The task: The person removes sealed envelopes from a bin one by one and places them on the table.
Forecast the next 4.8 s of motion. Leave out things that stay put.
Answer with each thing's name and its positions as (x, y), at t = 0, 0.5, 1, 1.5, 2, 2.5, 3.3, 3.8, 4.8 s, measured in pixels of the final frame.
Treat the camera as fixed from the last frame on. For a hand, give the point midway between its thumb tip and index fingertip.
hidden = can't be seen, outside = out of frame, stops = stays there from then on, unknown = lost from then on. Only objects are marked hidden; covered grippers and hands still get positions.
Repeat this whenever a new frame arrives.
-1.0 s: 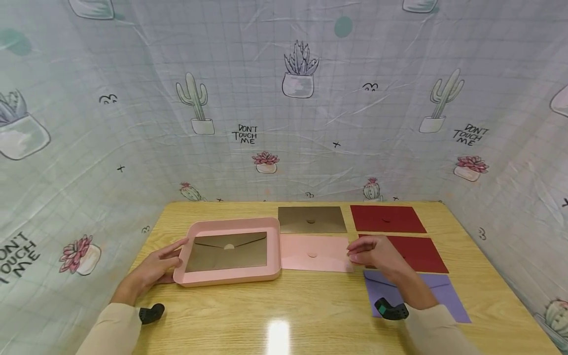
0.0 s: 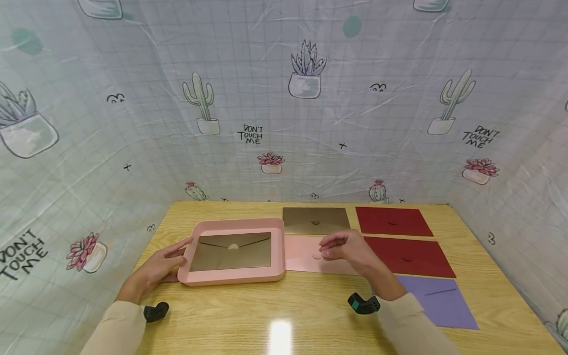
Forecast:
right hand: (321, 250) (307, 248) (296, 247) (286, 244) (278, 243) (270, 244) (262, 240) (261, 229) (265, 230)

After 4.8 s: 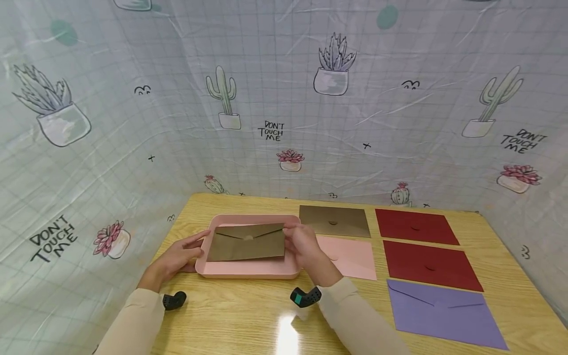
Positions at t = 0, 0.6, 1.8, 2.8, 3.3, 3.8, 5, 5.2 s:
gold envelope: (248, 243) (245, 241) (255, 236) (282, 236) (296, 239) (305, 242) (326, 254) (329, 258)
right hand: (282, 228) (276, 228) (288, 228) (318, 230) (334, 233) (343, 236) (364, 249) (367, 252)

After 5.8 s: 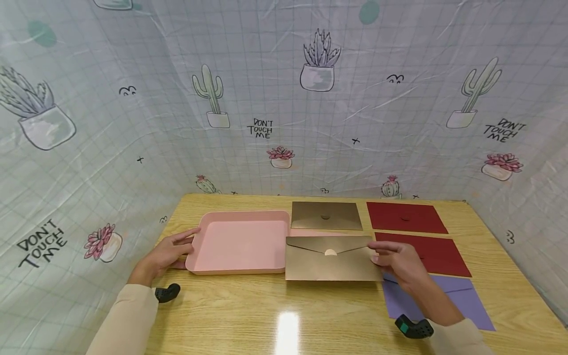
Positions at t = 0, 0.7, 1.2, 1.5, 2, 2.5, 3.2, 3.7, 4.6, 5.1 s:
gold envelope: (332, 258) (345, 265) (347, 273) (346, 279) (341, 283) (337, 288) (332, 291) stops
right hand: (368, 251) (381, 258) (384, 267) (382, 274) (378, 280) (374, 283) (370, 286) (368, 288) stops

